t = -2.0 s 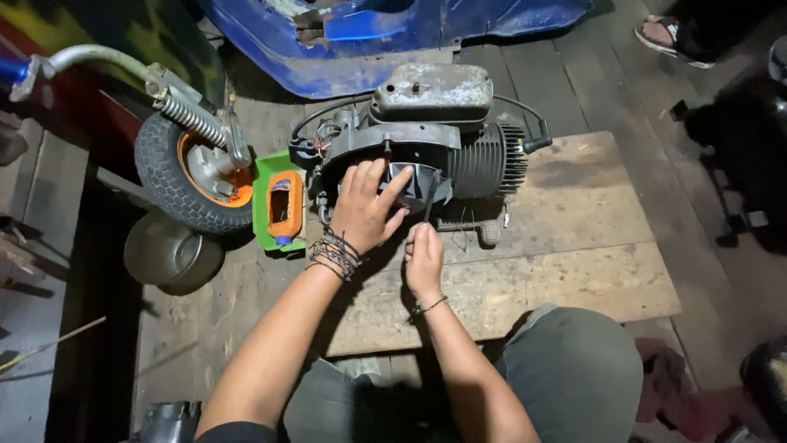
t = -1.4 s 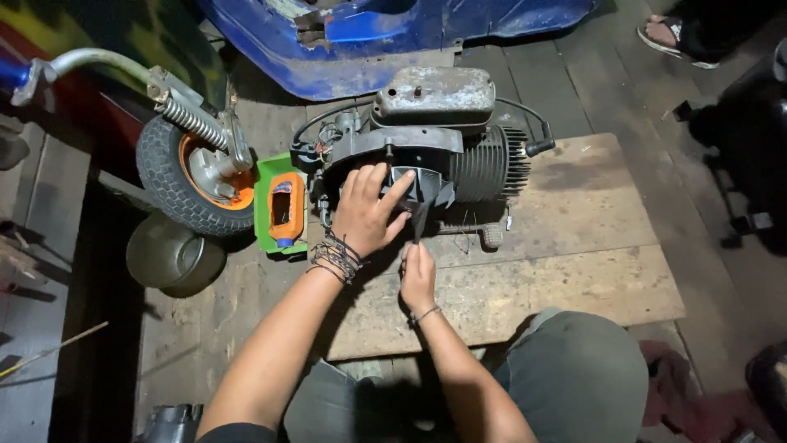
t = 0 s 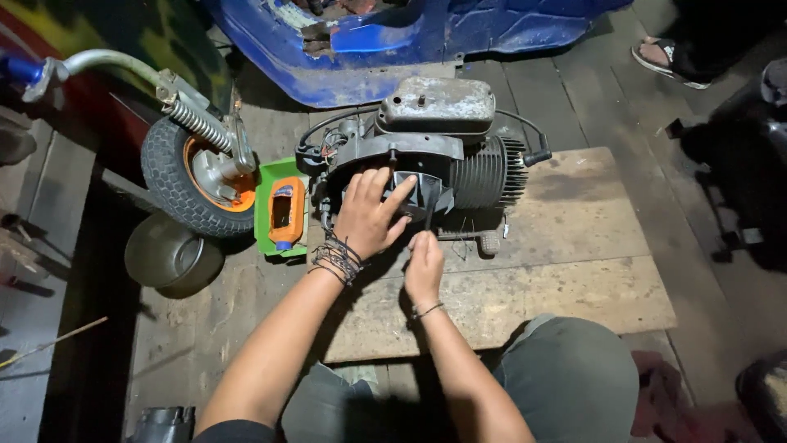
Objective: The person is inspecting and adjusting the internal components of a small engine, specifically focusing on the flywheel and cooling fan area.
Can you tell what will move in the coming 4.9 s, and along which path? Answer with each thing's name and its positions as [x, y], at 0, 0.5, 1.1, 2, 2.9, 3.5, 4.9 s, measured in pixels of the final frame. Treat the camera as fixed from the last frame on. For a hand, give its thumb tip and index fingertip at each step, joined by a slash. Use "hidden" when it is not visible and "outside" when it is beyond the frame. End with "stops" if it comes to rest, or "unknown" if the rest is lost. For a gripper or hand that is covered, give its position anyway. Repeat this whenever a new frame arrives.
dark flat metal blade tool: [432, 209] [428, 221] [409, 239] [431, 214] [439, 222] [427, 225] [431, 208]
left hand: [406, 215]/[415, 176] [406, 215]/[414, 176] [405, 215]/[414, 174] [406, 216]/[404, 171] [407, 214]/[399, 170] [403, 214]/[392, 169] [409, 213]/[417, 166]
right hand: [427, 233]/[412, 250] [425, 242]/[408, 258] [406, 262]/[394, 272] [427, 241]/[405, 248] [436, 246]/[413, 251] [426, 248]/[406, 262] [432, 233]/[410, 254]

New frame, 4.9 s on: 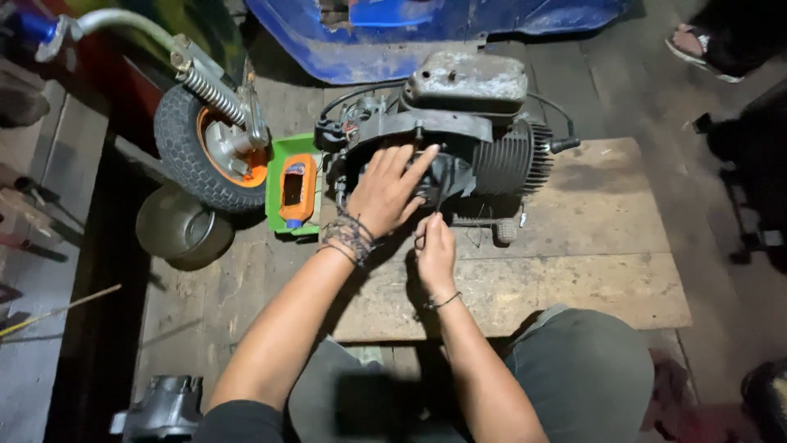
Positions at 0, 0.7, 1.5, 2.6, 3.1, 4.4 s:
dark flat metal blade tool: [443, 191] [433, 209] [466, 195] [438, 207] [434, 211] [431, 219]
left hand: [420, 195]/[431, 146] [420, 194]/[431, 161] [422, 193]/[431, 156] [424, 190]/[441, 170] [418, 183]/[444, 169] [418, 191]/[434, 171]
right hand: [443, 216]/[419, 237] [428, 232]/[412, 250] [453, 218]/[439, 221] [436, 228]/[415, 242] [430, 232]/[411, 248] [430, 245]/[406, 258]

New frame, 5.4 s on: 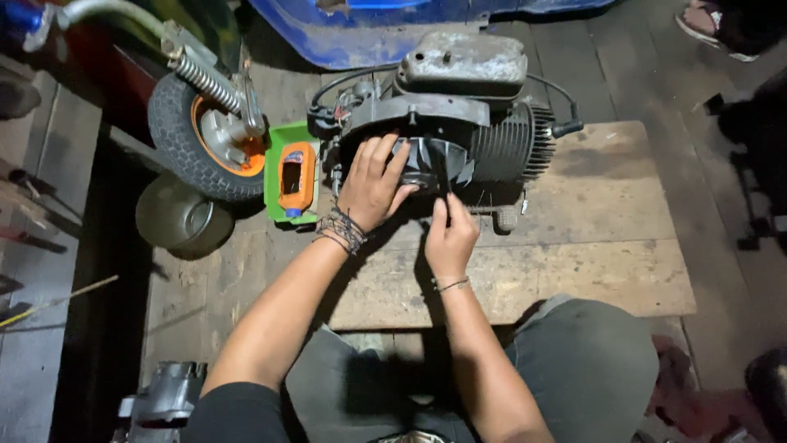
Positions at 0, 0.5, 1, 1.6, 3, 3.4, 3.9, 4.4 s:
dark flat metal blade tool: [441, 175] [466, 184] [474, 171] [453, 192] [454, 194] [458, 181] [455, 183] [464, 187]
left hand: [418, 182]/[410, 142] [431, 165]/[455, 146] [426, 183]/[427, 140] [427, 185]/[425, 141] [429, 183]/[408, 138] [427, 185]/[408, 139] [428, 183]/[407, 138] [427, 179]/[418, 133]
right hand: [440, 203]/[443, 194] [460, 210]/[435, 215] [464, 201]/[437, 204] [447, 218]/[424, 226] [450, 218]/[432, 223] [455, 205]/[433, 217] [452, 207]/[432, 219] [453, 211]/[431, 219]

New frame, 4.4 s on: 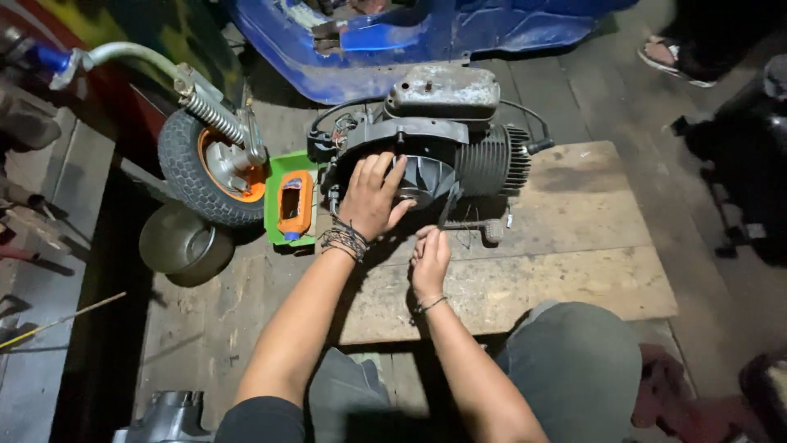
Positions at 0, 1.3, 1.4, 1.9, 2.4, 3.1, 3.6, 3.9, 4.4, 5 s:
dark flat metal blade tool: [449, 206] [436, 200] [440, 195] [433, 190] [453, 198] [420, 193] [424, 192] [430, 186] [437, 197] [452, 211]
left hand: [415, 199]/[405, 156] [409, 197]/[414, 165] [409, 198]/[413, 166] [409, 197]/[414, 165] [405, 198]/[399, 168] [399, 198]/[382, 174] [401, 199]/[386, 173] [401, 199]/[388, 172] [402, 198]/[391, 171] [405, 190]/[418, 174]
right hand: [439, 228]/[420, 236] [429, 227]/[416, 235] [431, 218]/[418, 225] [424, 212]/[412, 223] [450, 221]/[430, 220] [433, 200]/[426, 241] [437, 198]/[429, 235] [424, 208]/[430, 196] [438, 219]/[433, 222] [450, 231]/[433, 244]

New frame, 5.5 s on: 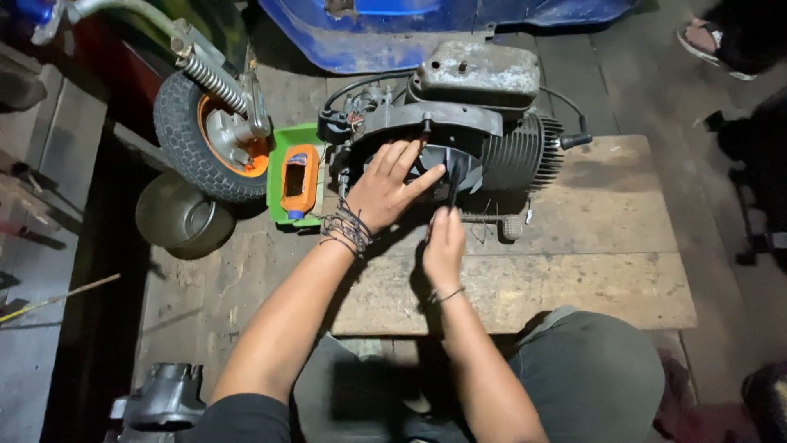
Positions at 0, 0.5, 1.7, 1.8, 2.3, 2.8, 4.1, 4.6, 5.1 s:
dark flat metal blade tool: [454, 183] [464, 183] [467, 184] [467, 183] [447, 207] [453, 188] [441, 204] [446, 215] [464, 205]
left hand: [421, 174]/[445, 165] [423, 179]/[442, 162] [430, 190]/[427, 146] [430, 190]/[428, 145] [430, 190]/[427, 147] [430, 189]/[421, 143] stops
right hand: [444, 213]/[432, 220] [453, 209]/[442, 221] [448, 208]/[436, 200] [450, 206]/[438, 200] [434, 231]/[422, 225] [447, 208]/[445, 223] [432, 217]/[426, 244] [448, 232]/[424, 247] [476, 219]/[443, 241]

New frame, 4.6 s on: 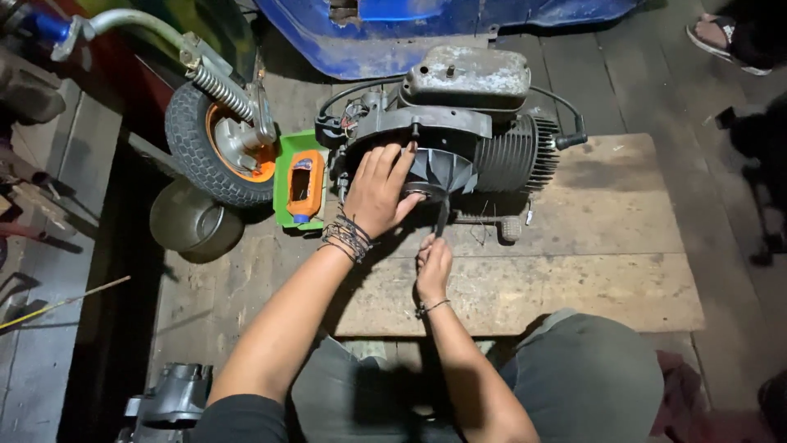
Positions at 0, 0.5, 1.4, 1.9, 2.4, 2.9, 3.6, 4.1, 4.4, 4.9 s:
dark flat metal blade tool: [443, 217] [460, 207] [465, 198] [467, 183] [468, 175] [459, 169] [449, 187] [443, 198] [418, 201] [439, 190]
left hand: [423, 191]/[414, 144] [423, 191]/[416, 144] [421, 194]/[434, 147] [422, 191]/[428, 142] [419, 189]/[405, 139] [418, 193]/[419, 147] [413, 192]/[395, 141] [413, 192]/[411, 141] [408, 195]/[388, 141] [415, 193]/[406, 143]
right hand: [444, 234]/[421, 249] [472, 221]/[439, 242] [461, 215]/[443, 235] [463, 205]/[440, 225] [468, 196]/[448, 211] [456, 194]/[438, 215] [447, 206]/[439, 222] [435, 218]/[429, 230] [413, 223]/[417, 223] [429, 211]/[420, 225]

